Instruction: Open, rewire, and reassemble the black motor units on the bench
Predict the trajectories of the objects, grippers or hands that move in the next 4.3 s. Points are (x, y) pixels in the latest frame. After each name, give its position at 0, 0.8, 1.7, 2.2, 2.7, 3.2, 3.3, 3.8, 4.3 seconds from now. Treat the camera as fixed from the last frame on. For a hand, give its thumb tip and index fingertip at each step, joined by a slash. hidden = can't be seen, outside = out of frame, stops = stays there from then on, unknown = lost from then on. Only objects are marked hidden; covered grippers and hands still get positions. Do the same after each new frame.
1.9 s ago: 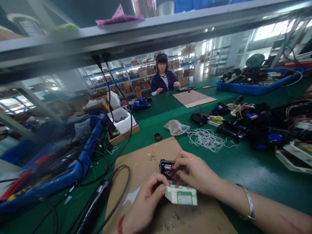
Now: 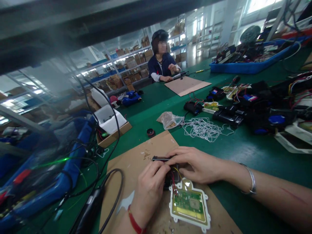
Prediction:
black motor housing: (167, 172) (167, 168) (172, 176) (164, 175) (164, 166) (172, 166) (172, 167) (171, 168) (171, 177)
white cover with circuit board: (189, 205) (189, 205) (189, 205) (199, 205) (169, 185) (159, 179) (158, 179) (160, 179) (155, 176)
left hand: (165, 171)/(171, 172) (167, 172)/(170, 173) (167, 172)/(167, 175) (200, 222)/(198, 217) (156, 180)/(157, 185) (147, 165)/(146, 170) (146, 164)/(145, 169) (162, 196)/(153, 177) (157, 190)/(146, 172)
right hand: (183, 169)/(165, 168) (179, 172)/(167, 161) (172, 175)/(168, 174) (173, 172)/(170, 174) (171, 174)/(165, 173) (174, 183)/(168, 179) (174, 184)/(168, 181) (172, 175)/(165, 176) (177, 179)/(172, 178)

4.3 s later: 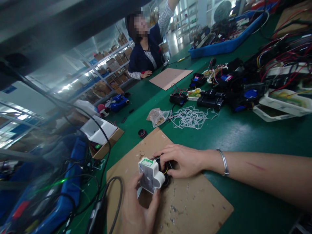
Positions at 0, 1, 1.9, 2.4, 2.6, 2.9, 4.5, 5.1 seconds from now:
black motor housing: (163, 173) (154, 164) (151, 159) (154, 161) (155, 161) (159, 169) (155, 204) (151, 199)
white cover with circuit board: (150, 175) (164, 176) (159, 174) (156, 174) (157, 174) (162, 183) hidden hidden
black electric screwdriver: (97, 220) (97, 220) (97, 220) (97, 220) (97, 220) (97, 220) outside (90, 132)
left hand: (154, 188)/(141, 174) (146, 192)/(159, 180) unknown
right hand: (170, 173)/(165, 174) (167, 168)/(163, 171) (174, 160)/(158, 155) (161, 169)/(155, 157) (162, 169)/(155, 158) (174, 182)/(155, 161) (155, 201)/(154, 211) (148, 202)/(160, 202)

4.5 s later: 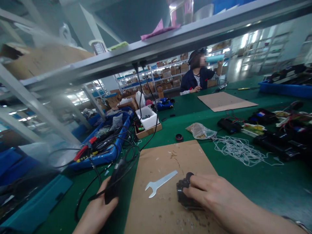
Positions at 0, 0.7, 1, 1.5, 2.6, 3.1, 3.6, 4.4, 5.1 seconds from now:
black motor housing: (189, 194) (183, 189) (183, 187) (187, 192) (187, 192) (188, 192) (185, 192) (190, 181) (195, 193)
black electric screwdriver: (114, 182) (149, 117) (146, 120) hidden (108, 177) (110, 176) (127, 160) (109, 154) (89, 147)
left hand: (116, 193)/(116, 178) (157, 112)/(155, 111) (157, 114)/(152, 113) unknown
right hand: (191, 192)/(186, 199) (182, 189)/(191, 197) (184, 186)/(189, 194) (188, 198)/(189, 191) (187, 191)/(188, 194) (190, 198)/(189, 193) (195, 196)/(190, 200) (193, 195)/(192, 201) (179, 148)/(178, 147)

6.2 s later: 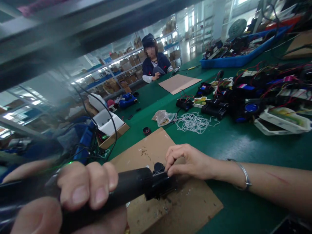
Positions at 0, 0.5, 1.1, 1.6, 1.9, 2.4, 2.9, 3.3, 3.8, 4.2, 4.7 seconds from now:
black motor housing: (161, 183) (163, 180) (170, 183) (162, 183) (162, 183) (162, 183) (162, 183) (162, 183) (162, 183) (162, 183) (164, 181)
black electric screwdriver: hidden hidden (106, 178) (46, 192) outside hidden hidden outside outside outside (86, 149)
small screw: hidden hidden hidden hidden hidden (142, 150) (148, 143) (145, 160) (145, 162) (72, 218) hidden
right hand: (166, 176)/(168, 175) (167, 177)/(156, 163) (168, 176)/(161, 177) (164, 164)/(156, 158) (150, 146)/(148, 145) (143, 149)/(145, 148) (150, 144)/(155, 146) (141, 163)/(149, 162) (142, 160)/(149, 162) (167, 193)/(159, 180) (165, 188)/(159, 179)

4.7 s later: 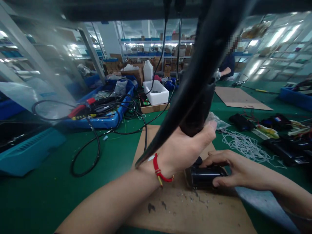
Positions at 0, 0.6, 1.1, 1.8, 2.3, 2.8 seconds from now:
black electric screwdriver: (197, 104) (203, 110) (136, 56) (126, 105) (119, 108) (130, 104)
left hand: (217, 123)/(207, 115) (221, 136)/(209, 119) (281, 74)/(268, 43) (263, 105)/(263, 87) (250, 106)/(270, 92) (258, 121)/(258, 105)
right hand: (212, 184)/(201, 171) (212, 184)/(203, 172) (228, 157)/(225, 150) (234, 153)/(229, 159) (237, 152)/(226, 159) (232, 198)/(208, 182)

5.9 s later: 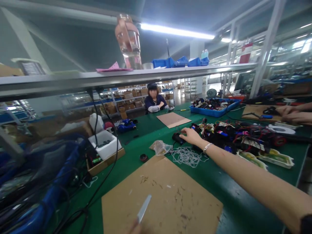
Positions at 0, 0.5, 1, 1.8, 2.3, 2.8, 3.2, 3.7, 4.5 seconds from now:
black motor housing: (179, 138) (178, 130) (180, 98) outside outside (145, 227) (148, 233) outside outside
white cover with circuit board: hidden hidden (178, 130) (171, 197) (175, 197) (176, 191) stops
right hand: (180, 133)/(181, 131) (180, 126)/(181, 125) (191, 88)/(190, 94) (157, 217)/(151, 182) (175, 207)/(158, 178) (180, 197)/(158, 174) (174, 156)/(171, 152) (141, 157)/(139, 153) (105, 208)/(114, 191)

